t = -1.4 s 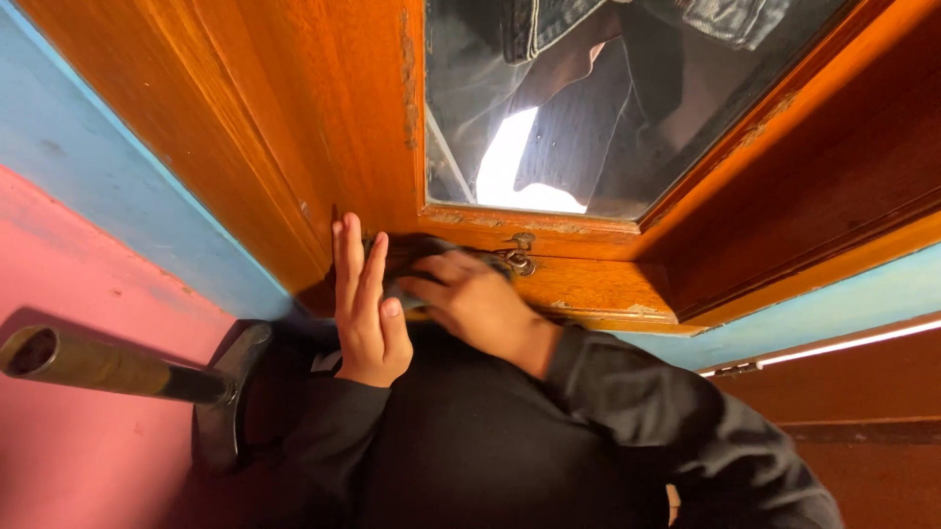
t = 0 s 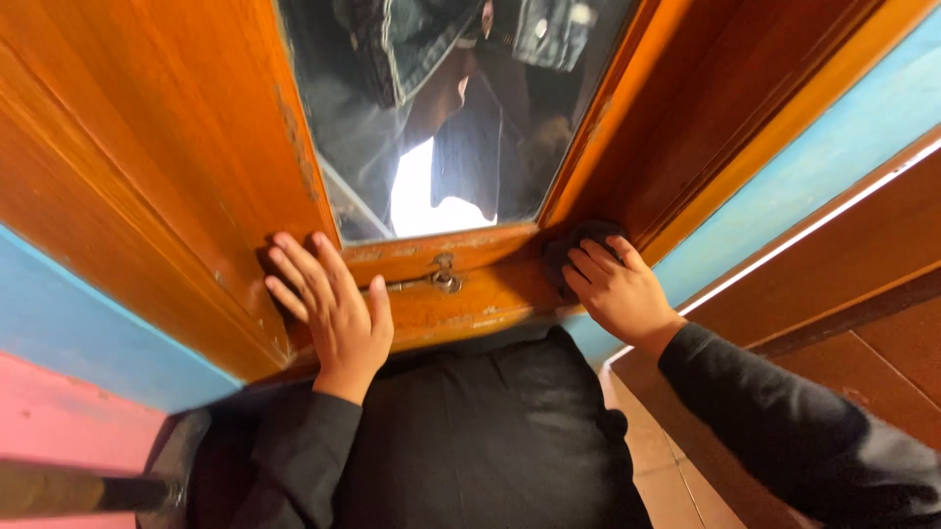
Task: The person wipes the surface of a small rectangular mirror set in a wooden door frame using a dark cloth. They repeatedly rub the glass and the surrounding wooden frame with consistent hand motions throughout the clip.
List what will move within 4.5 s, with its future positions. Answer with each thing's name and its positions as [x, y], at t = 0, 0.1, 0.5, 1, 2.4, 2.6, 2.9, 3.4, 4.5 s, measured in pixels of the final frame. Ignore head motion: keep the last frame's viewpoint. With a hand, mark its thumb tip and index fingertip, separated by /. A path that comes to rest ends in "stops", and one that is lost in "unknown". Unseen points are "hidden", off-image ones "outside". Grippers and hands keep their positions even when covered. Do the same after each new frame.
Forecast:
dark grey cloth: [576, 253] [589, 238] [710, 44] [594, 246] [180, 11] [271, 186] [319, 279] [80, 158] [88, 188]
left hand: [375, 279]/[318, 237] [373, 281]/[316, 239] [369, 283]/[291, 257] [371, 284]/[290, 254] [291, 387]/[261, 350] [282, 379]/[243, 346] [283, 373]/[240, 334] [192, 419]/[138, 365] [214, 399]/[136, 364]
right hand: [579, 274]/[568, 265] [595, 246]/[590, 249] [765, 89]/[724, 54] [592, 278]/[579, 258] [242, 99]/[130, 33] [285, 240]/[243, 218] [312, 315]/[309, 315] outside [64, 234]/[113, 75]

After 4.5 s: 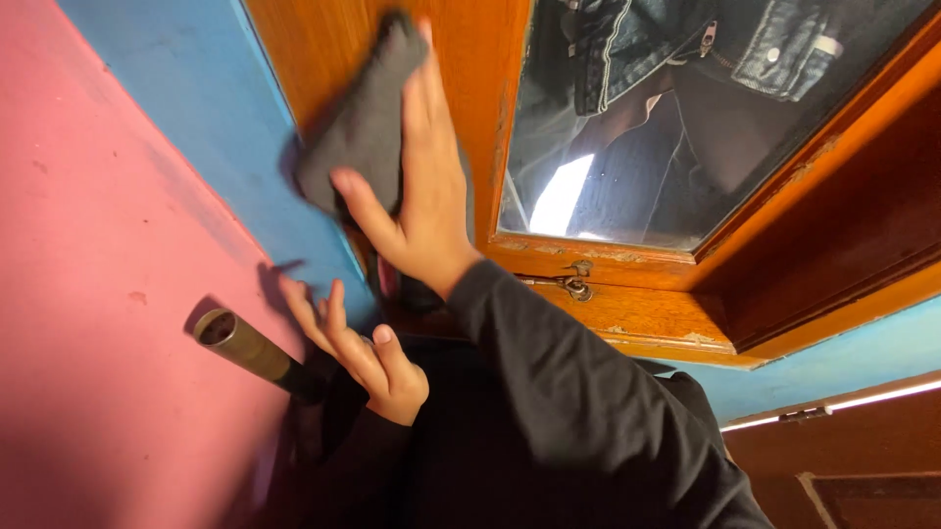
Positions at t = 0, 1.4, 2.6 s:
dark grey cloth: [365, 140] [542, 214] [725, 44]
left hand: [382, 324]/[338, 280] [494, 232]/[472, 188] [494, 234]/[476, 189]
right hand: [337, 170]/[409, 58] [537, 243]/[527, 218] [656, 71]/[717, 8]

